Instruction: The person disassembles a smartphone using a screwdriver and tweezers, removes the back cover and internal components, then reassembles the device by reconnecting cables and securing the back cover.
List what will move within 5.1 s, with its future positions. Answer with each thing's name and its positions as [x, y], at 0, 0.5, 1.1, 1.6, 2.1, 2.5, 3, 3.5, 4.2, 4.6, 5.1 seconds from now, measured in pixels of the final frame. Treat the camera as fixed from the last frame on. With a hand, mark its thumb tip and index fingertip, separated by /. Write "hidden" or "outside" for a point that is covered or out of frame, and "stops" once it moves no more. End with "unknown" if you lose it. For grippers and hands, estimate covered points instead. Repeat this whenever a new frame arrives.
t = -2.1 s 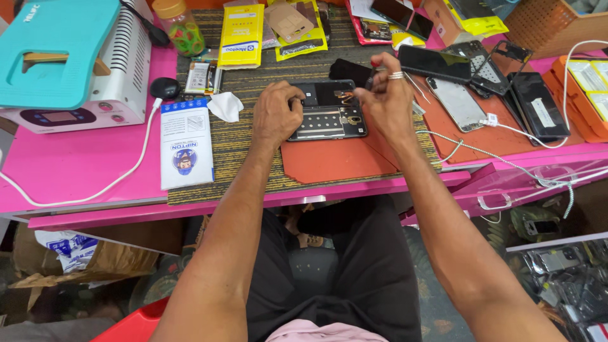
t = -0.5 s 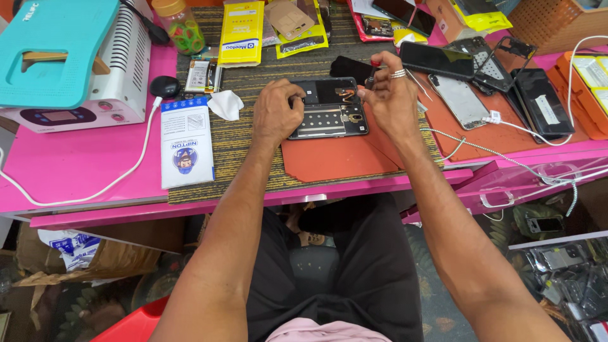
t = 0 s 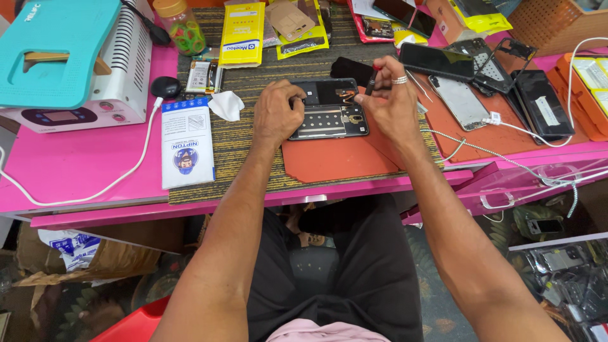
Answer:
red-capped precision screwdriver: [371, 83] [373, 84] [375, 77] [330, 73] [381, 99] [385, 101] [377, 80] [326, 67] [301, 98] [288, 104] [286, 101]
left hand: [296, 100]/[302, 98] [295, 99]/[301, 98] [298, 100]/[302, 98] [308, 105]/[306, 102] [302, 100]/[302, 95] [301, 100]/[302, 95] [308, 105]/[306, 98] [302, 99]/[301, 98] [286, 90]/[289, 86] [278, 87]/[281, 82] [279, 86]/[280, 81]
right hand: [361, 98]/[378, 63] [367, 93]/[383, 58] [372, 89]/[389, 54] [327, 81]/[349, 47] [376, 108]/[390, 74] [380, 107]/[398, 76] [365, 90]/[392, 60] [319, 73]/[343, 41] [295, 113]/[306, 76] [284, 122]/[285, 89] [283, 123]/[284, 81]

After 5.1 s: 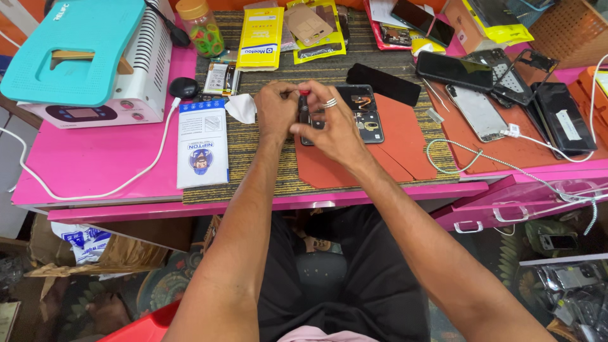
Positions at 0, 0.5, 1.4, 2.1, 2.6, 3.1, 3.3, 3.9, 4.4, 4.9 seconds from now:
red-capped precision screwdriver: [303, 106] [307, 104] [341, 71] [320, 107] [314, 110] [312, 110] [313, 112] [311, 110] stops
left hand: [295, 91]/[297, 86] [296, 91]/[297, 87] [319, 105]/[318, 101] [303, 99]/[310, 93] [303, 98]/[308, 93] [304, 96]/[307, 91] stops
right hand: [299, 128]/[302, 87] [308, 123]/[311, 81] [332, 81]/[358, 46] [311, 123]/[327, 85] [313, 125]/[318, 86] [307, 128]/[313, 92] [308, 128]/[312, 92] [307, 123]/[311, 88] [305, 125]/[312, 87] [304, 128]/[314, 87]

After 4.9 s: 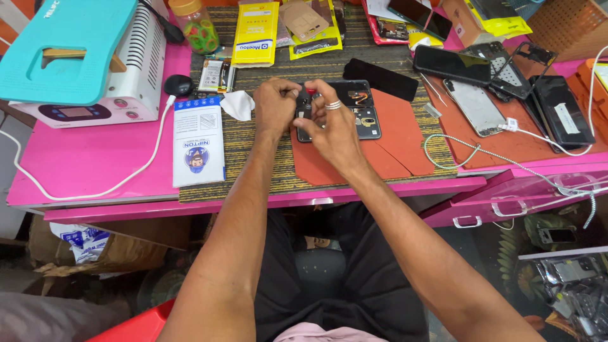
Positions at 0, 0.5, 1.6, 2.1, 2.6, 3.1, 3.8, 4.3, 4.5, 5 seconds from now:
red-capped precision screwdriver: [309, 104] [337, 70] [399, 91] hidden hidden hidden hidden hidden hidden hidden
left hand: [296, 91]/[297, 86] [302, 97]/[307, 90] stops
right hand: [299, 125]/[309, 84] [328, 82]/[350, 46] [395, 99]/[395, 91] [362, 106]/[361, 109] [357, 109]/[362, 107] [361, 101]/[362, 100] [353, 101]/[355, 102] [361, 102]/[360, 101] stops

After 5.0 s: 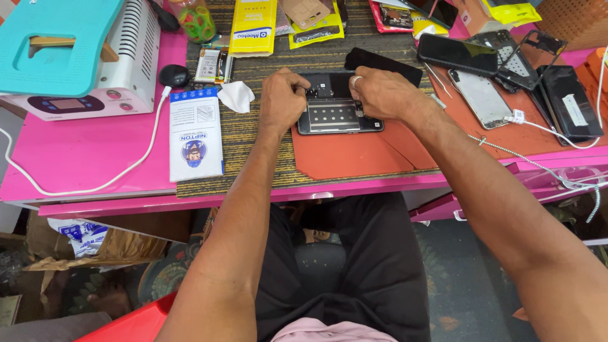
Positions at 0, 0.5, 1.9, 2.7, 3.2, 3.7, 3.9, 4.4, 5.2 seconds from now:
black smartphone with silver dotted inner back: [340, 118] [340, 118] [340, 118] [340, 118] [340, 118] [332, 121] [331, 122] [331, 128] [336, 145]
left hand: [298, 89]/[308, 85] [298, 89]/[308, 84] [297, 89]/[307, 85] [298, 90]/[308, 85] [298, 90]/[308, 86] [323, 101]/[312, 91] stops
right hand: [363, 94]/[363, 96] [361, 98]/[357, 95] [367, 91]/[360, 93] [388, 104]/[383, 106] [387, 116]/[385, 115] [360, 147]/[375, 102] [361, 147]/[375, 106] [356, 154]/[374, 111] [356, 180]/[376, 137]

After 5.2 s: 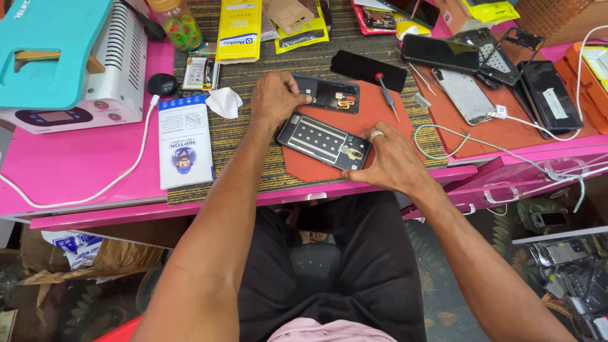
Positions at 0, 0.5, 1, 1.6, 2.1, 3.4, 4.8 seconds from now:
black phone frame with copper flex cables: [322, 94] [321, 92] [314, 84] [293, 69] stops
black smartphone with silver dotted inner back: [324, 143] [328, 140] [327, 140] [328, 139] [329, 140] [325, 135] [326, 99]
small metal pry blade: [422, 101] [422, 101] [422, 101] [422, 101] [422, 101] [376, 85] [345, 91]
left hand: [308, 100]/[293, 97] [266, 78]/[275, 70] [283, 106]/[282, 45] [265, 97]/[256, 35] [301, 112]/[296, 57] [334, 153]/[326, 108] [333, 106]/[335, 94]
right hand: [347, 177]/[365, 135] [349, 174]/[366, 134] [348, 175]/[367, 137] [349, 174]/[367, 136] [352, 173]/[366, 130] [372, 89]/[371, 84] [349, 90]/[345, 80]

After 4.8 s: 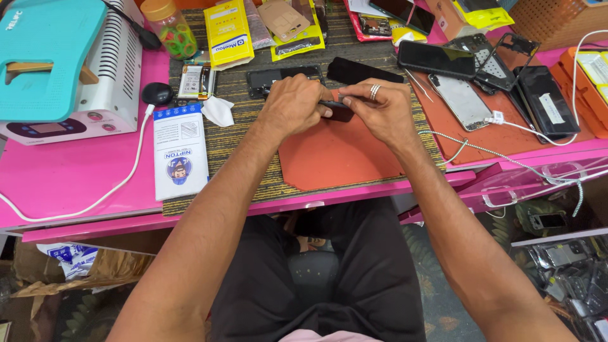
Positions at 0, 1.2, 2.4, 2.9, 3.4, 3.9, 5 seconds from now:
black smartphone with silver dotted inner back: [323, 108] [321, 110] [323, 110] [311, 130] [309, 128] [312, 128] [319, 123]
small metal pry blade: [342, 100] [339, 104] [343, 93] [335, 95] [328, 96] [321, 97] hidden
left hand: [330, 114]/[332, 102] [326, 115]/[333, 101] [327, 114]/[329, 103] [319, 103]/[321, 101] [320, 96]/[317, 96] [313, 85]/[313, 95] [327, 143]/[328, 92]
right hand: [346, 98]/[342, 88] [347, 103]/[340, 91] [349, 90]/[343, 86] [332, 111]/[334, 95] [334, 113]/[337, 98] [335, 113]/[335, 101] [339, 103]/[338, 92]

